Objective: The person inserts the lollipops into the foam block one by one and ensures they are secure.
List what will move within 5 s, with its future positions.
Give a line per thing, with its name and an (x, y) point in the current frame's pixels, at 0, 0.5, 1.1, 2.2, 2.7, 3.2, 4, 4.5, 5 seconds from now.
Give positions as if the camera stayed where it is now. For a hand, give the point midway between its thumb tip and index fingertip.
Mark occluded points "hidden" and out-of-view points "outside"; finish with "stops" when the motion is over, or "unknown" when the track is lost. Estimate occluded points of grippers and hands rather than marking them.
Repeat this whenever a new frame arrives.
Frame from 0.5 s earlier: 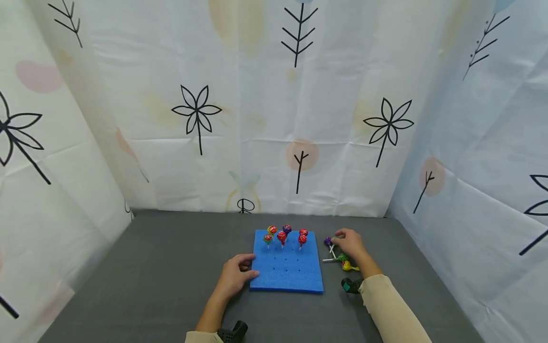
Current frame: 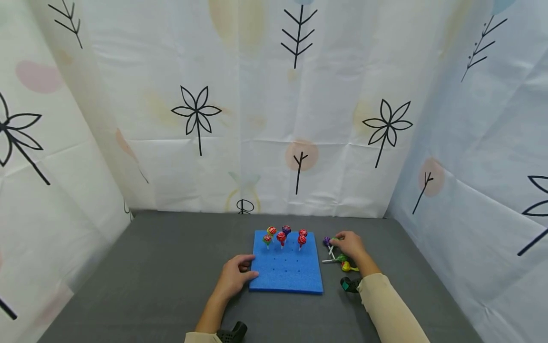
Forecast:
green and red lollipop: (333, 245) (333, 246) (335, 241) (326, 238) (312, 241) (300, 243) (286, 246) (283, 246) (281, 248)
right hand: (333, 242) (333, 244) (334, 240) (328, 234) (313, 237) (302, 240) (287, 245) (283, 246) (279, 247)

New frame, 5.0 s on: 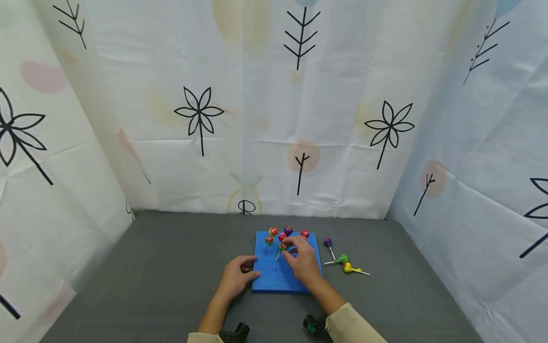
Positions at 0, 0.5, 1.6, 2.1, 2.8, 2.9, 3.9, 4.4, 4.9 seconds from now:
yellow lollipop: (351, 269) (351, 269) (351, 269) (351, 269) (351, 269) (351, 269) (348, 268) (347, 261) (343, 253)
right hand: (281, 248) (277, 252) (289, 254) (307, 254) (331, 262) (333, 263) (342, 264) (342, 258) (339, 247)

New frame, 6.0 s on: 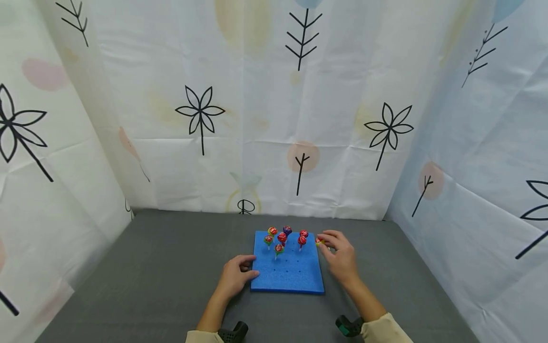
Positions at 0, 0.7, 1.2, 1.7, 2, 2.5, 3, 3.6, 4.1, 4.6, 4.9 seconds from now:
yellow lollipop: (319, 243) (306, 244) (297, 247) (291, 250) stops
right hand: (318, 242) (307, 242) (299, 246) (293, 248) (292, 249) (289, 250) (289, 251) (298, 253) (314, 253) (327, 246) (330, 246)

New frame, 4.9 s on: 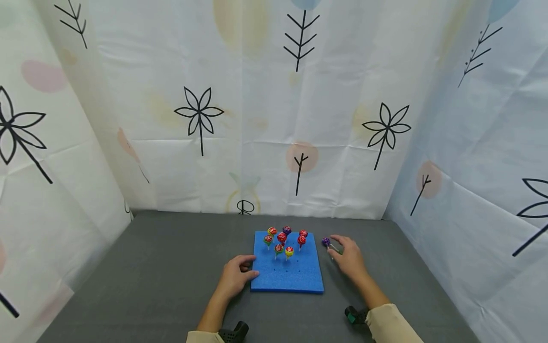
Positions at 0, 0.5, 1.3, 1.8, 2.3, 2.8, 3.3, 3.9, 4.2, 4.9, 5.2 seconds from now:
green and red lollipop: (344, 256) (344, 256) (348, 255) (348, 256) (345, 254) (345, 251) (343, 253) (336, 252) (331, 253) (320, 251) (316, 254)
right hand: (329, 245) (336, 253) (347, 259) (347, 260) (345, 257) (346, 256) (343, 257) (336, 255) (332, 254) (321, 254) (316, 257)

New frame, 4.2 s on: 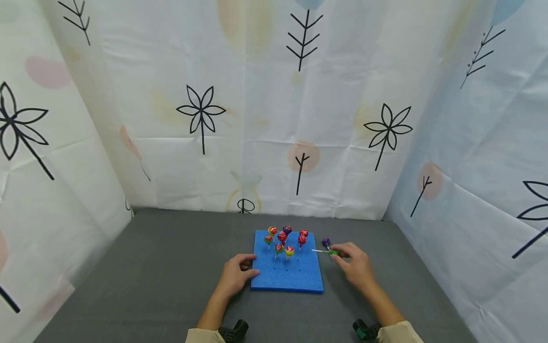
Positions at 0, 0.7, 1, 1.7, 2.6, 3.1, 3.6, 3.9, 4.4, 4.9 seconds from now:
green and red lollipop: (331, 252) (320, 251) (316, 254) (312, 253) (303, 249) (300, 251) stops
right hand: (332, 254) (321, 253) (316, 256) (311, 255) (299, 250) (296, 253) (298, 252) (301, 249) (313, 239) (322, 232)

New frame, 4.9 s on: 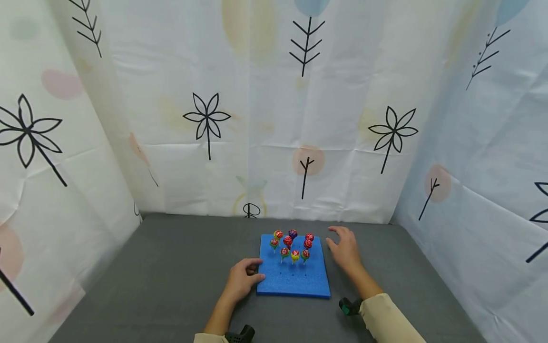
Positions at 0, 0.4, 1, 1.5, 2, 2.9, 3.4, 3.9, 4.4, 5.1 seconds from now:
purple lollipop: (333, 244) (334, 243) (334, 243) (335, 246) (334, 247) (337, 247) (330, 251) (321, 257) (315, 261) (312, 261)
right hand: (328, 235) (329, 239) (330, 243) (331, 248) (332, 248) (334, 246) (328, 250) (320, 257) (315, 261) (310, 261)

